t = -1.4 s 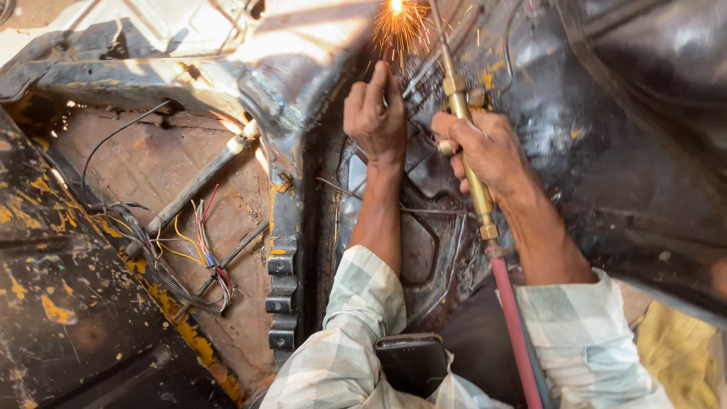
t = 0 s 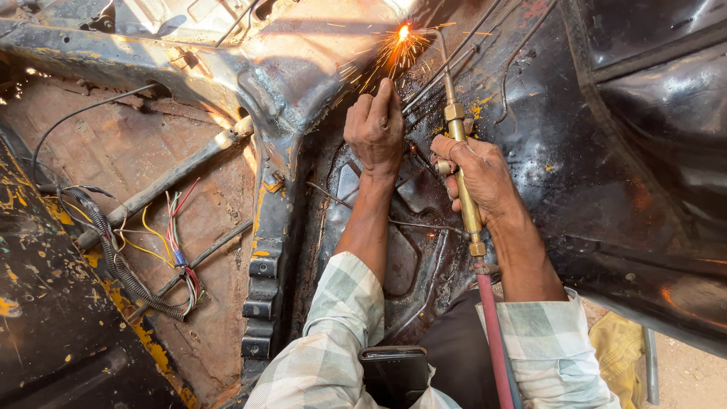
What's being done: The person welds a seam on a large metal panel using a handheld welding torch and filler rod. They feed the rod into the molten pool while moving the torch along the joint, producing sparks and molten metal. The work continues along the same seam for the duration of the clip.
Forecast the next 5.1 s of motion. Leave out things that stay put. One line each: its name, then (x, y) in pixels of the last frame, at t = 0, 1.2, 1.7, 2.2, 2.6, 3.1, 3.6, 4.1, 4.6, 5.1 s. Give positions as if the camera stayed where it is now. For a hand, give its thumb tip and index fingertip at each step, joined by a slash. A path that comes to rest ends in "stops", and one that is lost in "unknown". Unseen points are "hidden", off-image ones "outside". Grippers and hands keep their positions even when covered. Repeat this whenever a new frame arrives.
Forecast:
brass gas welding torch: (459, 141) (604, 85) (631, 93) (677, 85) (668, 121) (725, 178) outside outside outside outside
short filler rod stub: (393, 66) (539, 18) (555, 21) (577, 16) (482, 29) stops
left hand: (390, 92)/(385, 83) (524, 35)/(523, 33) (549, 39)/(553, 39) (564, 40)/(570, 38) (564, 29)/(560, 3) outside outside outside outside outside
right hand: (439, 142)/(434, 158) (582, 87)/(573, 108) (615, 92)/(604, 112) (659, 87)/(643, 108) (645, 122)/(636, 146) (711, 173)/(692, 197) outside outside outside outside

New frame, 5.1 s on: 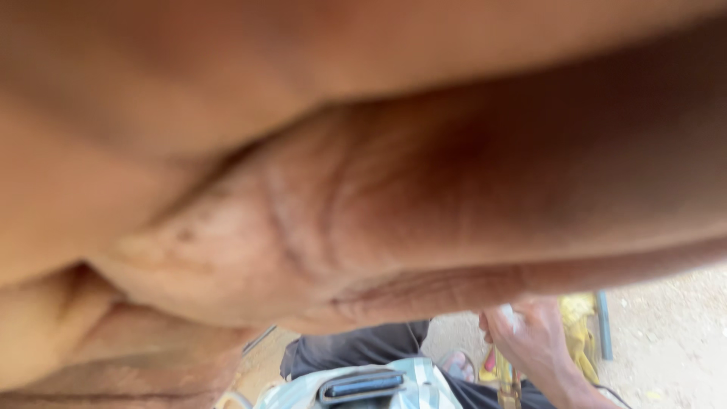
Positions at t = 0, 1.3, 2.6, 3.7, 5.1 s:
brass gas welding torch: (505, 373) outside (653, 327) (405, 101) (390, 69)
long copper-coloured filler rod: hidden hidden hidden (267, 104) (295, 87)
left hand: (360, 123)/(355, 108) (513, 277)/(509, 286) (524, 259)/(525, 259) (304, 58)/(296, 58) (327, 42)/(319, 40)
right hand: (486, 291)/(483, 313) outside (620, 333)/(613, 323) (388, 101)/(388, 123) (374, 70)/(379, 91)

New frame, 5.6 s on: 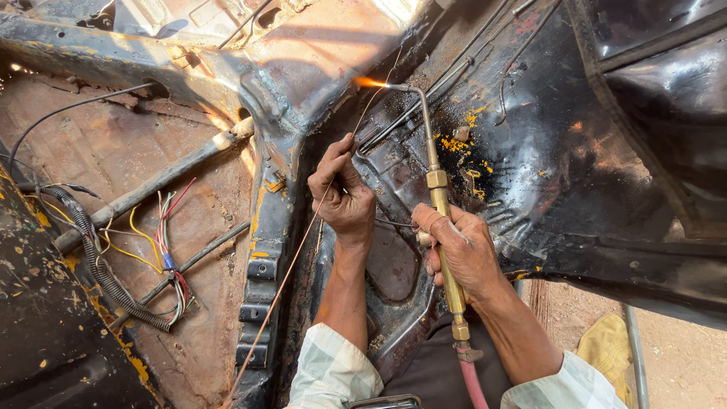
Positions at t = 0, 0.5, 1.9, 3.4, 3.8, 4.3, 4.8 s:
brass gas welding torch: (441, 206) (442, 207) (472, 202) (462, 194) (458, 189) (459, 180) (454, 182)
long copper-coloured filler rod: (310, 224) (308, 231) (313, 216) (292, 275) (303, 267) (301, 253) (302, 264)
right hand: (419, 209)/(420, 227) (420, 210)/(422, 228) (455, 205)/(441, 221) (440, 184)/(446, 196) (438, 184)/(442, 198) (442, 177)/(443, 191) (431, 189)/(440, 197)

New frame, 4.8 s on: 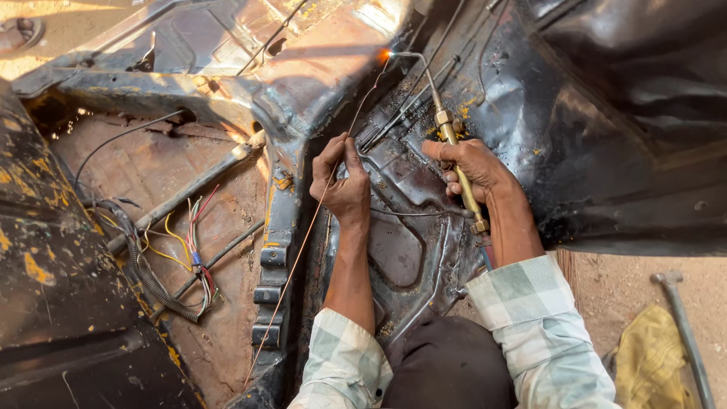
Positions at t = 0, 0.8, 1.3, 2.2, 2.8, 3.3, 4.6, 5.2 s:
long copper-coloured filler rod: (312, 222) (323, 210) (319, 224) (324, 222) (328, 226) (328, 235) (325, 225) (324, 225)
left hand: (350, 142)/(344, 143) (354, 149)/(347, 152) (354, 152)/(348, 155) (360, 151)/(352, 154) (364, 152)/(356, 155) (365, 153)/(359, 156) (360, 153)/(352, 158) (358, 153)/(352, 158)

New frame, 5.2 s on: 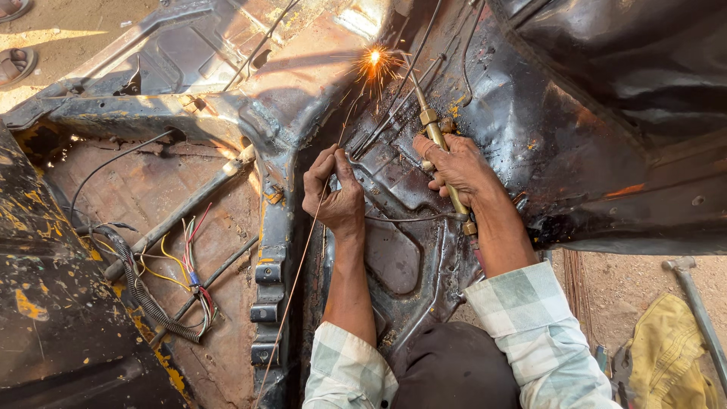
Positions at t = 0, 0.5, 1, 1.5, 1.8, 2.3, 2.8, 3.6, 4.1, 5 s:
brass gas welding torch: (436, 136) (433, 139) (433, 138) (431, 142) (430, 143) (430, 145) (429, 148) (427, 158) (426, 164) (419, 166)
long copper-coloured filler rod: (311, 231) (308, 230) (307, 228) (303, 231) (303, 232) (302, 233) (300, 238) (302, 247) (298, 253) (294, 255)
left hand: (340, 154)/(334, 160) (337, 155)/(331, 161) (336, 154)/(330, 160) (331, 158)/(325, 163) (332, 158)/(327, 163) (331, 158)/(324, 164) (330, 163)/(323, 168) (331, 172)/(325, 177) (329, 180)/(323, 185) (324, 179)/(317, 184)
right hand: (416, 141)/(427, 151) (413, 141)/(423, 154) (413, 141)/(423, 150) (410, 144)/(417, 154) (410, 146)/(417, 157) (410, 148)/(417, 158) (409, 152)/(416, 162) (407, 162)/(415, 171) (407, 167)/(413, 175) (401, 170)/(408, 178)

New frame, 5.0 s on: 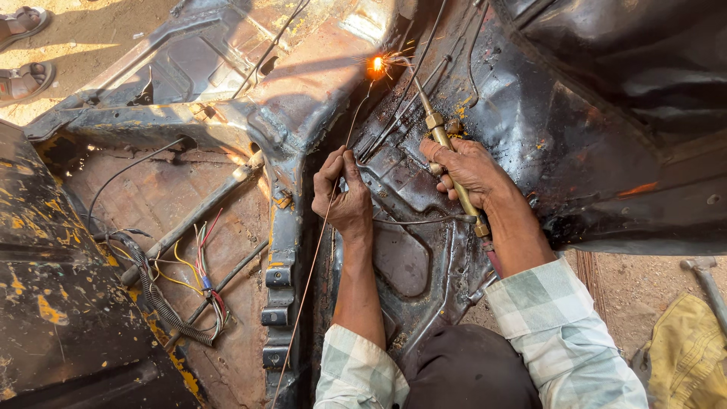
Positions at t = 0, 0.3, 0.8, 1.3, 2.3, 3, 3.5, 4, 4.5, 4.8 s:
right hand: (425, 144)/(431, 154) (423, 144)/(429, 156) (422, 143)/(428, 153) (422, 146)/(428, 157) (421, 152)/(427, 161) (422, 155)/(429, 167) stops

